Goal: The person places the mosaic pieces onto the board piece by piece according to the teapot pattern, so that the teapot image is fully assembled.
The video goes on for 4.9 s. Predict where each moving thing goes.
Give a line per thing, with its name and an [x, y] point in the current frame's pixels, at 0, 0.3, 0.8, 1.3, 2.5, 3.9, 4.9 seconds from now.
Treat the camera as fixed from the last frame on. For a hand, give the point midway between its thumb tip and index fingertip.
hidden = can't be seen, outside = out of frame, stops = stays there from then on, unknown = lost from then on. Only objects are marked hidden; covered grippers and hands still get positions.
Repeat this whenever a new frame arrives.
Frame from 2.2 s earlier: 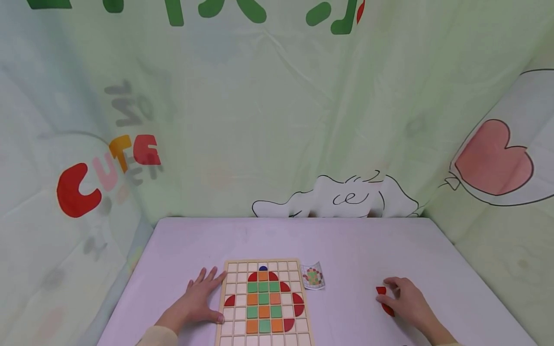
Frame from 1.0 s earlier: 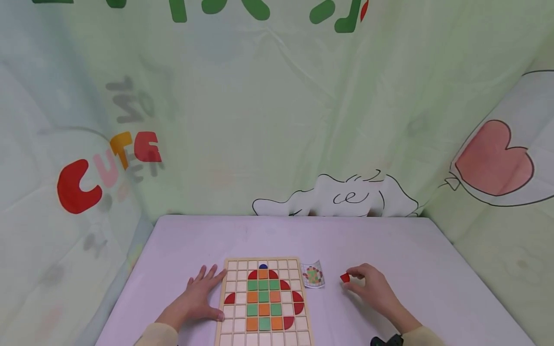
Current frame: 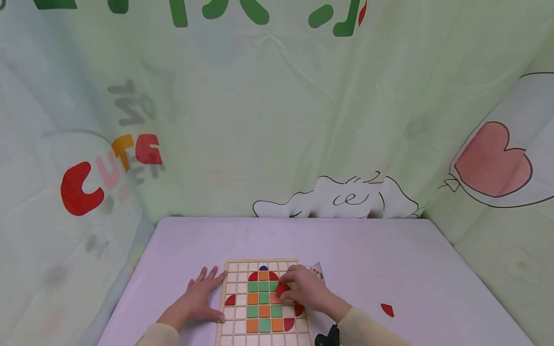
red quarter-circle mosaic piece: [282, 289] [267, 291] [248, 298] [241, 299] stops
right hand: [290, 290] [278, 293] [259, 299] [252, 300] [254, 296] [345, 276] [397, 309]

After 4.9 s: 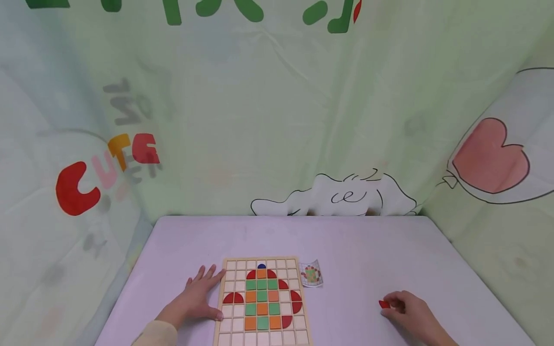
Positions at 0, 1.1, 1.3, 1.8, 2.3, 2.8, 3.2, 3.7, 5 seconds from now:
red quarter-circle mosaic piece: [384, 305] [363, 303] [347, 300] [311, 295] [283, 294] [255, 303] [242, 307] [237, 309] hidden
right hand: [394, 305] [376, 306] [361, 303] [324, 297] [296, 296] [269, 304] [255, 308] [251, 311] unknown

